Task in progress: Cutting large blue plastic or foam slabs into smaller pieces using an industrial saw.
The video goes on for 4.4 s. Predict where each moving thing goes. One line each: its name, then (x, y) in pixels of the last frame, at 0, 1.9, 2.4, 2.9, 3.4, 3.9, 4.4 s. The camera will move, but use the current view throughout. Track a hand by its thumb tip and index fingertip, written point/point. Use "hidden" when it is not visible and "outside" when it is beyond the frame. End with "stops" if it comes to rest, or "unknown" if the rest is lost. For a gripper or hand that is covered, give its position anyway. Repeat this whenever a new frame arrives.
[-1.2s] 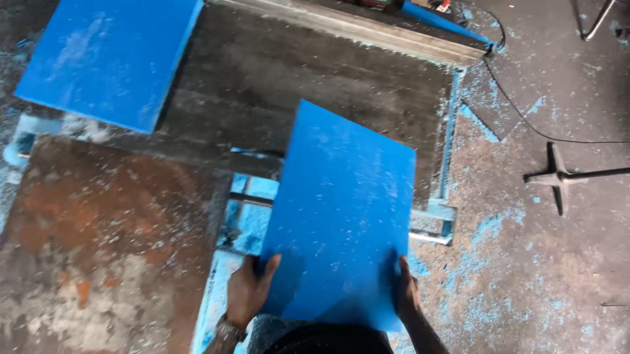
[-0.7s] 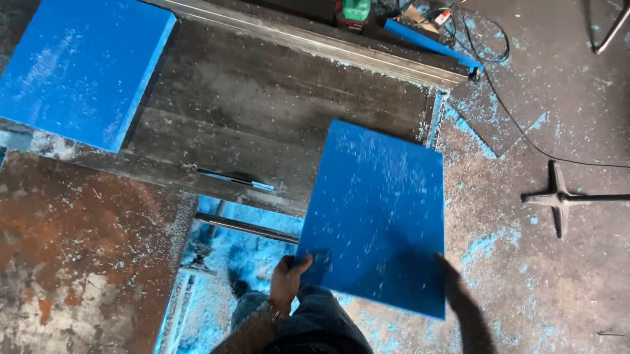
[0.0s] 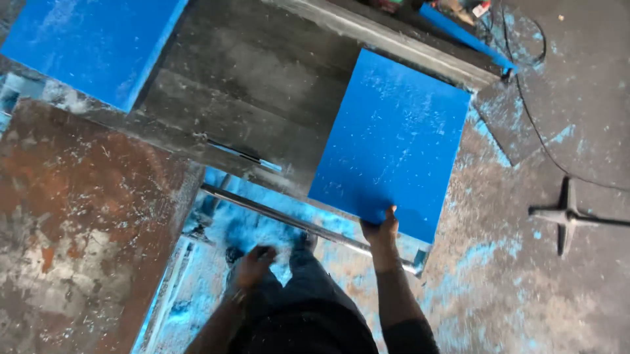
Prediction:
blue plastic slab: (394, 143) (378, 137) stops
blue plastic slab: (93, 41) (8, 74) outside outside outside outside outside
left hand: (273, 254)/(271, 251) (31, 139)/(37, 148) outside outside outside outside outside

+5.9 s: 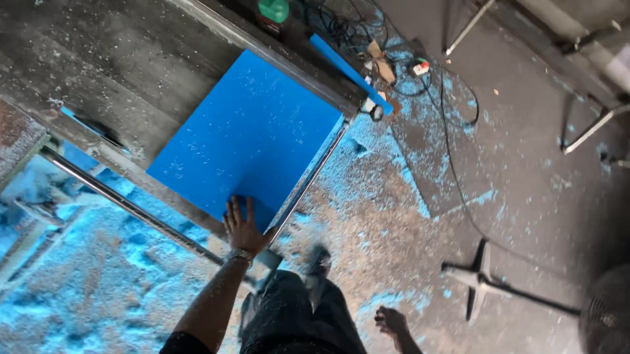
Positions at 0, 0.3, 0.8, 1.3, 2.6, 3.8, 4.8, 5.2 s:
blue plastic slab: (248, 141) (246, 137) (245, 141) (236, 136) (232, 139) (248, 144) (225, 128) (228, 131)
left hand: (276, 226)/(248, 197) (279, 219)/(247, 189) (265, 217)/(236, 193) (264, 216)/(233, 194) (218, 202)/(202, 210) (210, 194)/(199, 214) (267, 165)/(227, 145) (276, 165)/(235, 142)
right hand: (380, 306)/(377, 309) (369, 210)/(370, 214) (326, 123)/(332, 140) (315, 133)/(325, 143) (308, 115)/(315, 112) (316, 126)/(322, 141) (284, 132)/(282, 119) (288, 142)/(262, 115)

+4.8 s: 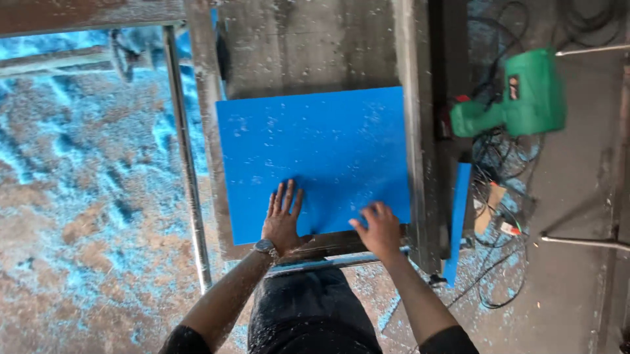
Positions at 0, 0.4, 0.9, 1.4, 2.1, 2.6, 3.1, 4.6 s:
blue plastic slab: (313, 162) (314, 167) (319, 167) (318, 163) (315, 154) (319, 148) (319, 138) (312, 102)
left hand: (309, 236)/(299, 189) (316, 234)/(307, 190) (317, 231)/(308, 190) (316, 222)/(308, 187) (317, 225)/(307, 178) (312, 202)/(308, 171) (313, 194)/(309, 162) (312, 177)/(301, 126)
right hand: (350, 224)/(361, 212) (345, 230)/(350, 195) (345, 231)/(349, 198) (346, 227)/(349, 193) (346, 218)/(349, 184) (345, 214)/(350, 178) (345, 206)/(350, 170) (340, 170)/(343, 131)

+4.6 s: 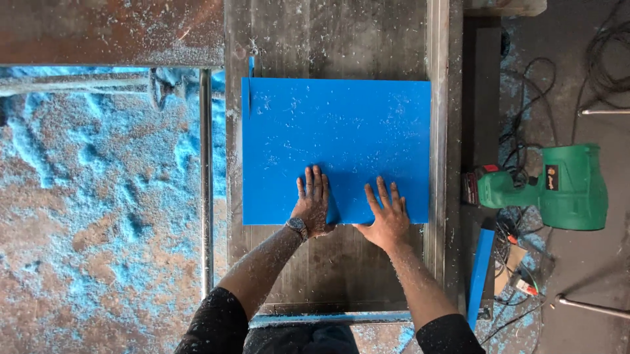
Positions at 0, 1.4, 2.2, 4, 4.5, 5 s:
blue plastic slab: (337, 151) (332, 121) (340, 91) outside stops
left hand: (329, 225)/(324, 175) (328, 196)/(323, 141) (328, 171)/(323, 113) unknown
right hand: (359, 221)/(366, 185) (356, 191)/(366, 152) (357, 166)/(365, 125) (354, 85)/(358, 68) (332, 212)/(344, 198) (241, 256)/(270, 249)

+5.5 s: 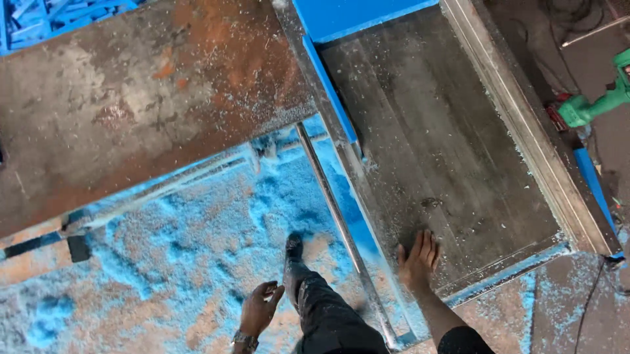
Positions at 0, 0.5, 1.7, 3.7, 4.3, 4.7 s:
blue plastic slab: (359, 14) (359, 14) (359, 14) outside outside (219, 89)
thin blue offcut strip: (329, 88) (329, 88) (278, 86) outside stops
left hand: (282, 289)/(275, 287) (271, 199)/(275, 166) (229, 69)/(236, 59) outside outside (64, 40)/(70, 53)
right hand: (400, 246)/(421, 232) (232, 192)/(238, 173) (251, 192)/(248, 199) (218, 79)/(246, 55) (263, 144)/(262, 143) (261, 145)/(262, 147)

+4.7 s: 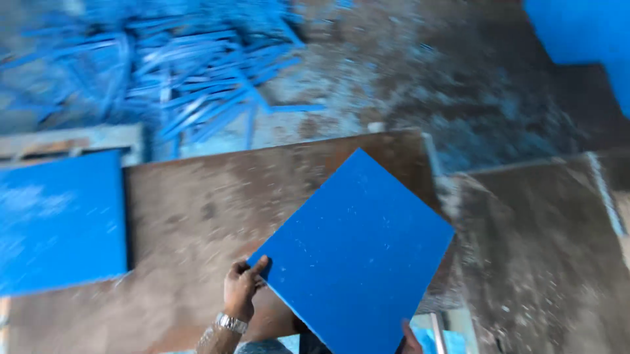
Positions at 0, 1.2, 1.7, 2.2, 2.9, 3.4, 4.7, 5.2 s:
blue plastic slab: (354, 258) outside outside (19, 231) (50, 230) (28, 219) outside outside
blue plastic slab: (59, 221) (59, 221) (59, 221) (59, 221) (74, 168) (60, 166) outside hidden
left hand: (261, 261)/(256, 260) outside outside outside outside outside outside outside

